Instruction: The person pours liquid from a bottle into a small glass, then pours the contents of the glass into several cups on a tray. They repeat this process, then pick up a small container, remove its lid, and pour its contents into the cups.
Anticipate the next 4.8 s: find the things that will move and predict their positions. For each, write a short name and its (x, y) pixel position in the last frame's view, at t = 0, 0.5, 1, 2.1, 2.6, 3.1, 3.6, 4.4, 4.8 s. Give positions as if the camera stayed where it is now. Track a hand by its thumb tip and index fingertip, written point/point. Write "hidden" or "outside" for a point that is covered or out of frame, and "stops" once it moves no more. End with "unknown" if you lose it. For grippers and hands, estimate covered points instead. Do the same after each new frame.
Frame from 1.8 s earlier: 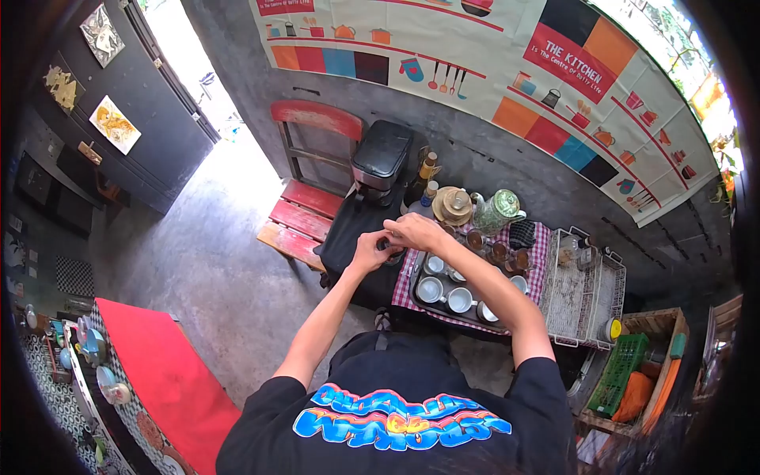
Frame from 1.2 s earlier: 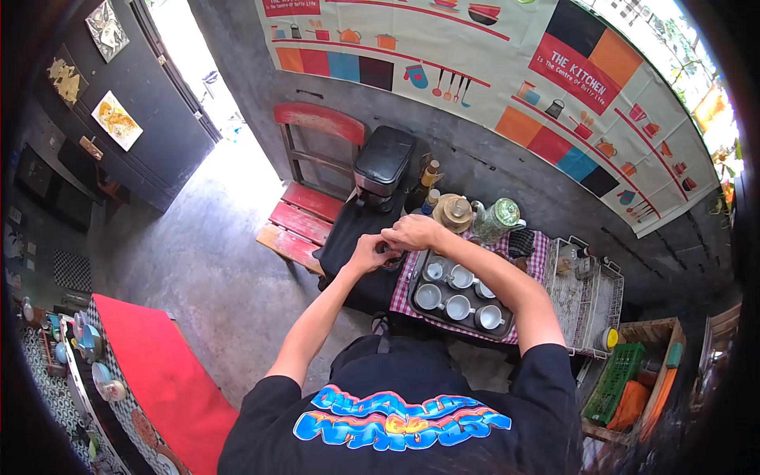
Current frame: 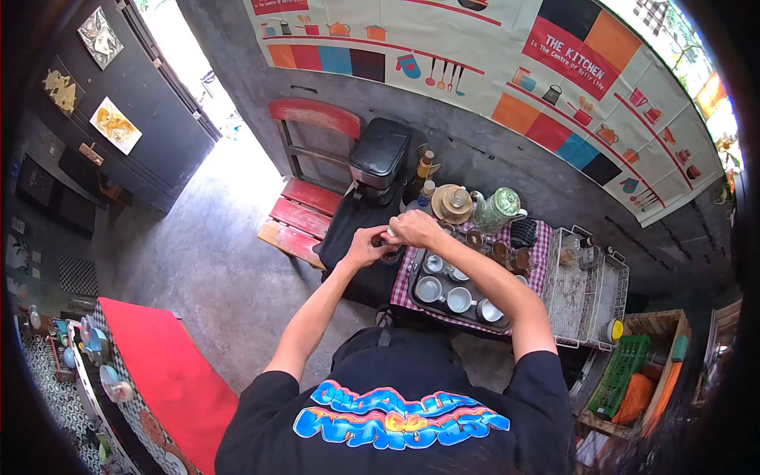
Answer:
small gold bottle cap: (391, 232) (394, 229) (392, 230) (408, 219) (411, 250) (402, 266) (396, 269) hidden hidden
left hand: (395, 249)/(395, 232) (397, 247)/(397, 230) (395, 247)/(395, 230) (396, 248)/(394, 226) (388, 251)/(381, 252) (398, 279)/(399, 264) (383, 285)/(381, 269) (397, 250)/(388, 228) (393, 251)/(387, 229)
right hand: (384, 239)/(402, 229) (389, 239)/(404, 223) (388, 239)/(399, 225) (401, 230)/(398, 217) (408, 256)/(414, 248) (403, 271)/(403, 269) (399, 272)/(397, 272) (383, 254)/(395, 227) (376, 251)/(395, 231)

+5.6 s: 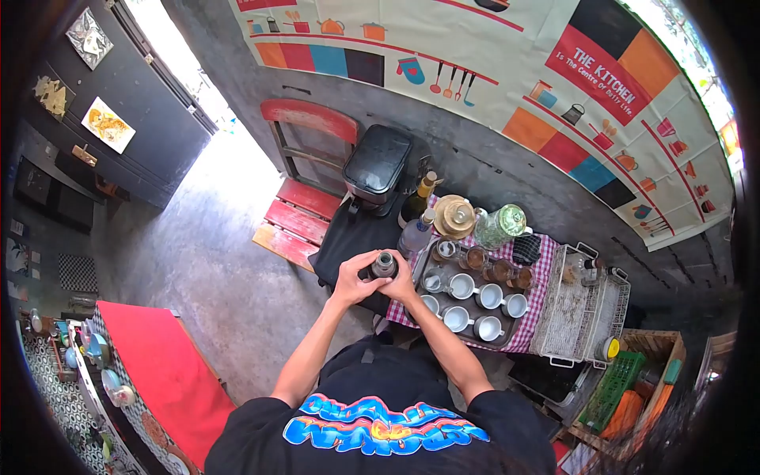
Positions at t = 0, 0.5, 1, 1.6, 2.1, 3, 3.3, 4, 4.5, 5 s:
glass bottle of blue liquid: (382, 267) (444, 278) (522, 316) (543, 331) (546, 332) (546, 330) (545, 330) (580, 329) (590, 328) (583, 324)
left hand: (388, 279)/(382, 255) (440, 297)/(439, 264) (516, 332)/(524, 304) (537, 348)/(545, 319) (521, 334)/(520, 315) (493, 341)/(500, 316) (515, 332)/(520, 313) (565, 327)/(572, 318) (573, 324)/(581, 318) (564, 321)/(577, 316)
right hand: (368, 279)/(381, 251) (419, 290)/(445, 261) (497, 323)/(521, 299) (520, 337)/(541, 317) (529, 335)/(548, 320) (530, 334)/(547, 321) (531, 333)/(547, 323) (568, 329)/(585, 317) (581, 326)/(593, 321) (574, 323)/(587, 317)

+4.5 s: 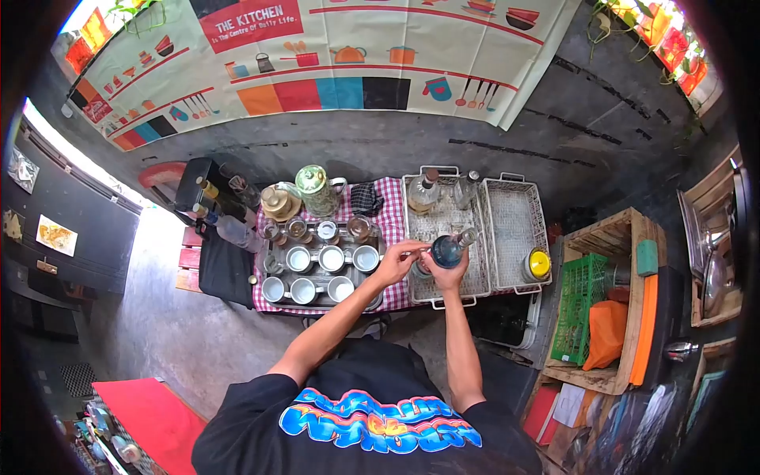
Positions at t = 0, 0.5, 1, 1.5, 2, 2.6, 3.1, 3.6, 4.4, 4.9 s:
small clear shot glass: (273, 198) (273, 198) (273, 198) (273, 198) (273, 198) (273, 198) (272, 197) (273, 200) (360, 240) (384, 251)
left hand: (420, 253)/(428, 244) (420, 255)/(434, 243) (417, 257)/(431, 242) (420, 262)/(428, 243) (377, 256)/(377, 234) (267, 216)/(258, 202) (272, 205)/(262, 190) (270, 207)/(262, 191) (364, 250)/(357, 228) (394, 261)/(383, 240)
right hand: (425, 252)/(445, 241) (429, 253)/(447, 240) (424, 253)/(443, 243) (425, 256)/(451, 239) (415, 266)/(430, 261) (281, 210)/(284, 203) (274, 197)/(279, 194) (277, 202)/(281, 196) (391, 254)/(388, 249) (424, 258)/(459, 244)

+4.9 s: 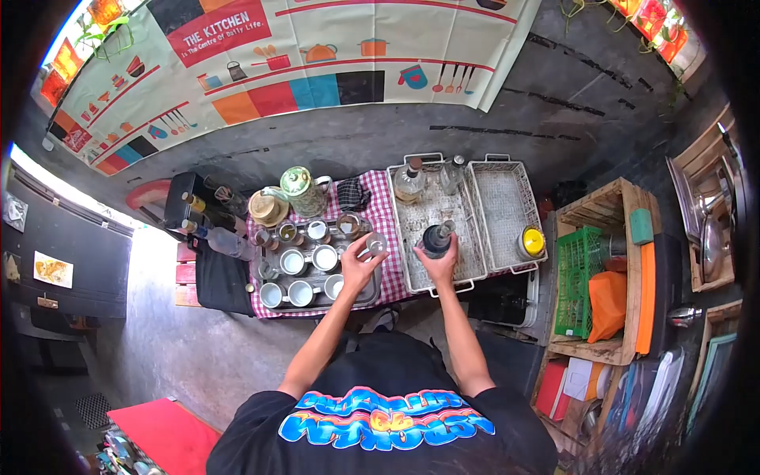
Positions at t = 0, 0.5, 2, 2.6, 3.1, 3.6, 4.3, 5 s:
glass bottle of blue liquid: (437, 240) (435, 237) (405, 229) (412, 223) (405, 227) (413, 231) (440, 222) (441, 224)
small clear shot glass: (375, 245) (379, 250) (335, 236) (338, 233) (338, 233) (355, 230) (377, 225) (347, 245)
left hand: (386, 255)/(373, 234) (389, 262)/(379, 240) (340, 253)/(333, 226) (342, 250)/(336, 223) (343, 250)/(337, 222) (364, 245)/(356, 219) (389, 233)/(378, 215) (360, 255)/(348, 235)
right hand: (417, 247)/(450, 230) (416, 242)/(439, 229) (404, 240)/(394, 213) (412, 233)/(397, 206) (402, 238)/(396, 210) (396, 244)/(415, 218) (421, 229)/(442, 211) (425, 239)/(463, 213)

